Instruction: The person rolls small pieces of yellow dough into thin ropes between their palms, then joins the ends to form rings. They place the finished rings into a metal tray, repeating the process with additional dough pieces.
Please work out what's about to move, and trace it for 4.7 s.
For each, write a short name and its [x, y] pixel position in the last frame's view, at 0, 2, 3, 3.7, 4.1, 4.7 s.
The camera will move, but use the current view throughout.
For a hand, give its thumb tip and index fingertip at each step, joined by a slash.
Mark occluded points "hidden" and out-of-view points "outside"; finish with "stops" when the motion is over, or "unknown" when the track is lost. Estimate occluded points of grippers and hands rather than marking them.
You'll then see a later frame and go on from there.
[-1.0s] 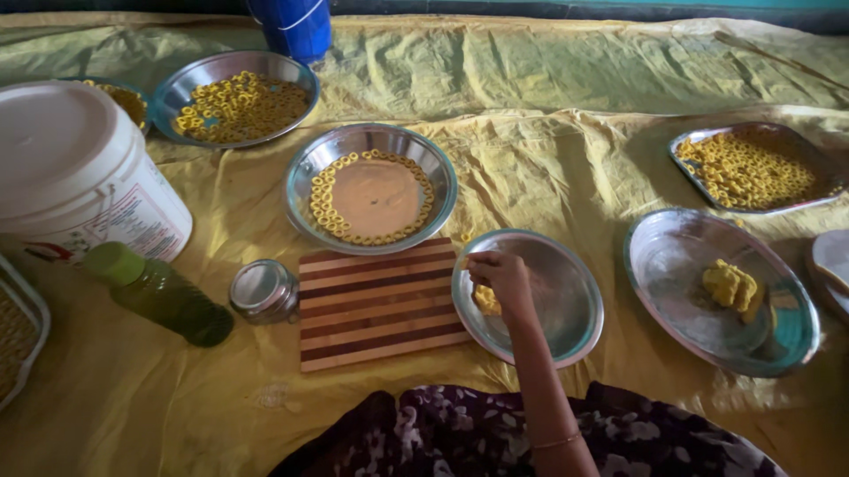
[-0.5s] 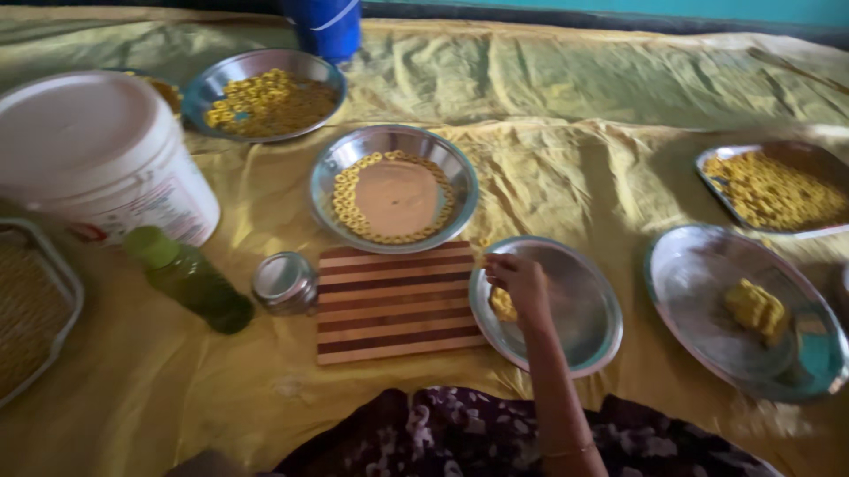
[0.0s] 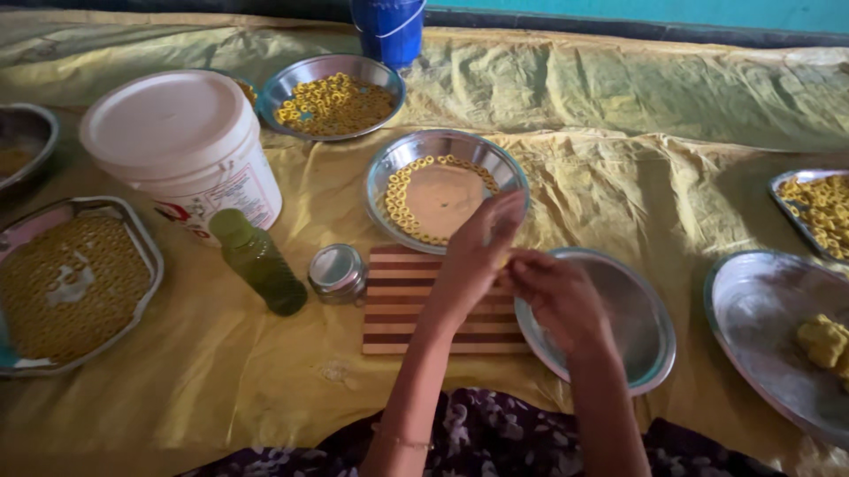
small piece of yellow dough: [504, 260] hidden hidden hidden [496, 307] hidden
left hand: [518, 209]/[518, 187] [435, 272]/[468, 230] [451, 262]/[485, 243] [460, 265]/[496, 256] [449, 259]/[517, 255] [452, 261]/[501, 248]
right hand: [527, 266]/[510, 257] [463, 309]/[454, 243] [477, 276]/[479, 225] [512, 264]/[532, 218] [523, 248]/[535, 204] [479, 273]/[495, 226]

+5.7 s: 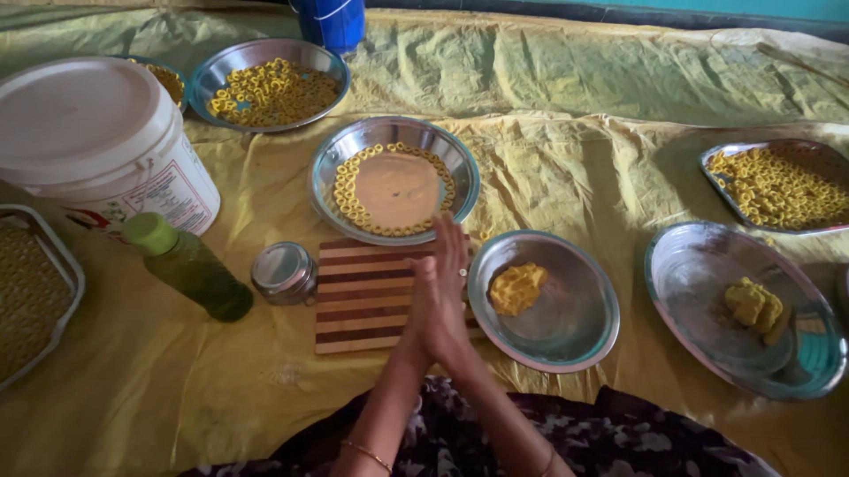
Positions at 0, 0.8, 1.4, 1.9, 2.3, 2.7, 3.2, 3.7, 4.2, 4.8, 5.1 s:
small piece of yellow dough: hidden [436, 308] [447, 320] [456, 331] [444, 328] [434, 327] hidden hidden hidden hidden [451, 310]
left hand: [433, 266]/[447, 230] [403, 267]/[447, 259] [381, 253]/[431, 234] [452, 274]/[483, 264] [431, 261]/[476, 263] [404, 263]/[460, 248] [431, 271]/[487, 260] [397, 269]/[441, 249] [405, 269]/[470, 249] [404, 274]/[451, 256] [412, 264]/[479, 260]
right hand: [439, 260]/[447, 220] [454, 249]/[476, 218] [426, 268]/[433, 244] [447, 244]/[465, 204] [417, 272]/[421, 220] [445, 258]/[448, 220] [468, 237]/[493, 200] [395, 266]/[422, 233] [452, 246]/[461, 224] [425, 249]/[450, 209] [466, 236]/[487, 201]

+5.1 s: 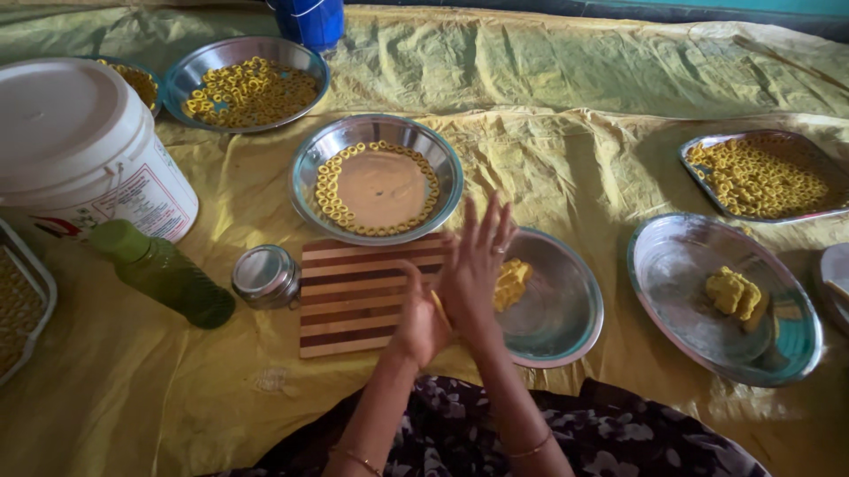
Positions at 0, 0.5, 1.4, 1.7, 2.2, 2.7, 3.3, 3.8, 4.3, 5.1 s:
small piece of yellow dough: [439, 307] hidden hidden [440, 311] hidden hidden hidden [420, 296] [400, 290] [366, 279]
left hand: [398, 262]/[467, 256] [371, 261]/[422, 232] [458, 296]/[448, 245] [400, 262]/[462, 248] [376, 262]/[421, 240] [415, 280]/[448, 247] [418, 284]/[449, 249] [398, 268]/[443, 250] [381, 262]/[445, 237] [330, 234]/[360, 193]
right hand: [453, 233]/[474, 196] [378, 280]/[377, 247] [392, 263]/[426, 237] [470, 236]/[494, 206] [402, 260]/[426, 226] [404, 265]/[423, 228] [417, 257]/[431, 223] [433, 241]/[464, 205] [421, 251]/[439, 223] [391, 288]/[391, 274]

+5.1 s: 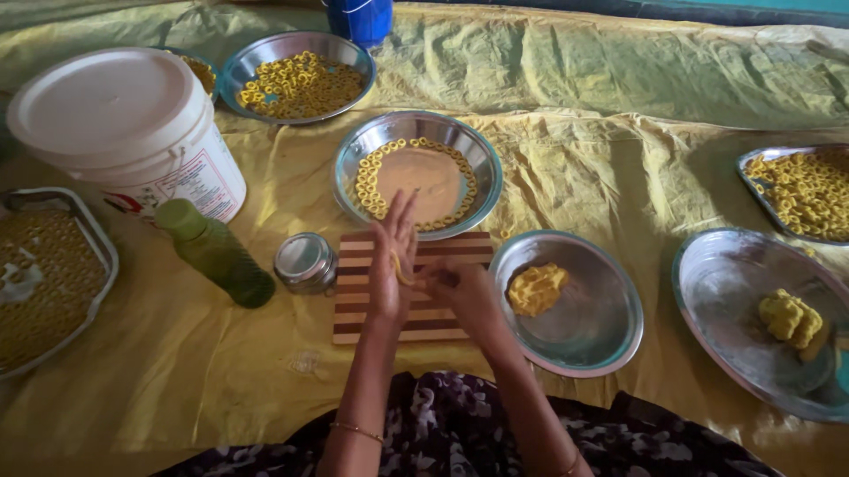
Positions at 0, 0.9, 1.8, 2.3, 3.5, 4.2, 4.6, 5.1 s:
small piece of yellow dough: [401, 273] [475, 250] [468, 250] [470, 249] [439, 239] [442, 234] [433, 234] [434, 233]
left hand: [371, 226]/[400, 188] [455, 267]/[462, 268] [466, 257]/[466, 245] [472, 257]/[467, 246] [425, 239]/[442, 232] [429, 242]/[441, 233] [432, 248]/[438, 228] [426, 241]/[435, 235]
right hand: [425, 283]/[424, 269] [502, 234]/[500, 226] [484, 248]/[481, 245] [485, 247]/[482, 242] [529, 281]/[532, 275] [498, 274]/[501, 267] [474, 282]/[487, 267] [476, 289]/[489, 269]

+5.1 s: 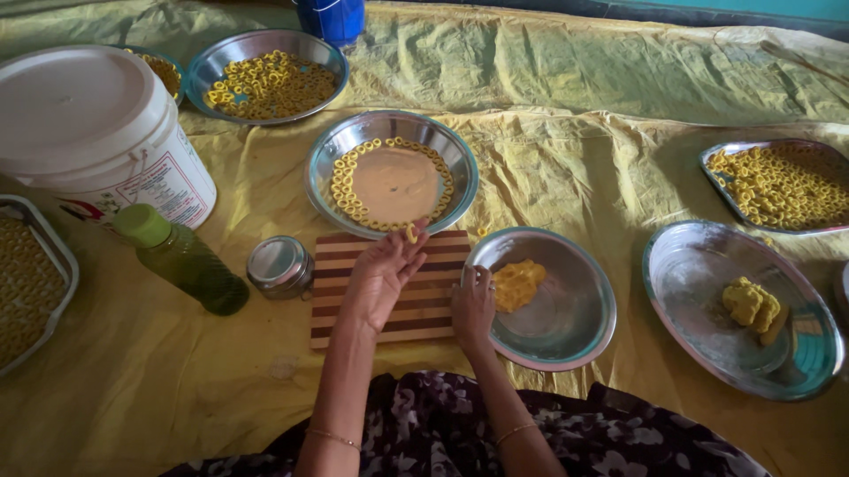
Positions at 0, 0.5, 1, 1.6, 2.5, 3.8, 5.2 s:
small piece of yellow dough: [411, 233] [407, 242] [405, 241] [412, 246] [353, 251] hidden hidden
left hand: [403, 241]/[412, 234] [405, 243]/[409, 243] [406, 243]/[410, 241] [407, 242]/[413, 243] [348, 256]/[350, 254] [369, 221]/[373, 219] [369, 218]/[371, 217]
right hand: [456, 287]/[468, 267] [456, 287]/[469, 267] [456, 287]/[468, 267] [457, 287]/[468, 267] [428, 287]/[438, 265] [410, 303]/[422, 286] [410, 301]/[422, 283]

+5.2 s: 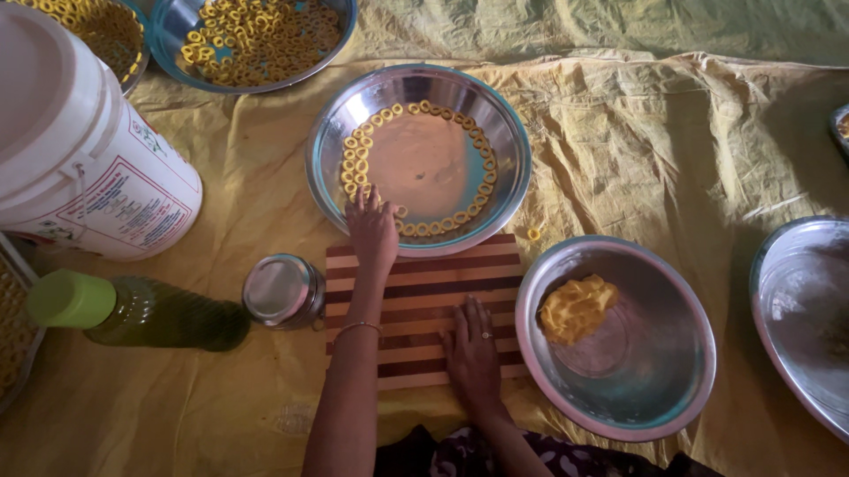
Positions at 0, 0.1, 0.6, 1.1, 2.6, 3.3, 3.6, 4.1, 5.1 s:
left hand: [391, 214]/[393, 211] [393, 215]/[396, 212] [390, 217]/[399, 211] [393, 214]/[391, 213] [390, 219]/[391, 207] [296, 322]/[311, 291] [311, 320]/[328, 292] [308, 320]/[325, 293] [294, 318]/[314, 292]
right hand: [446, 331]/[460, 306] [445, 331]/[460, 307] [446, 329]/[460, 305] [446, 330]/[461, 307] [441, 324]/[454, 298] [567, 302]/[578, 291] [567, 313]/[574, 305] [576, 311]/[596, 291] [571, 308]/[593, 291]

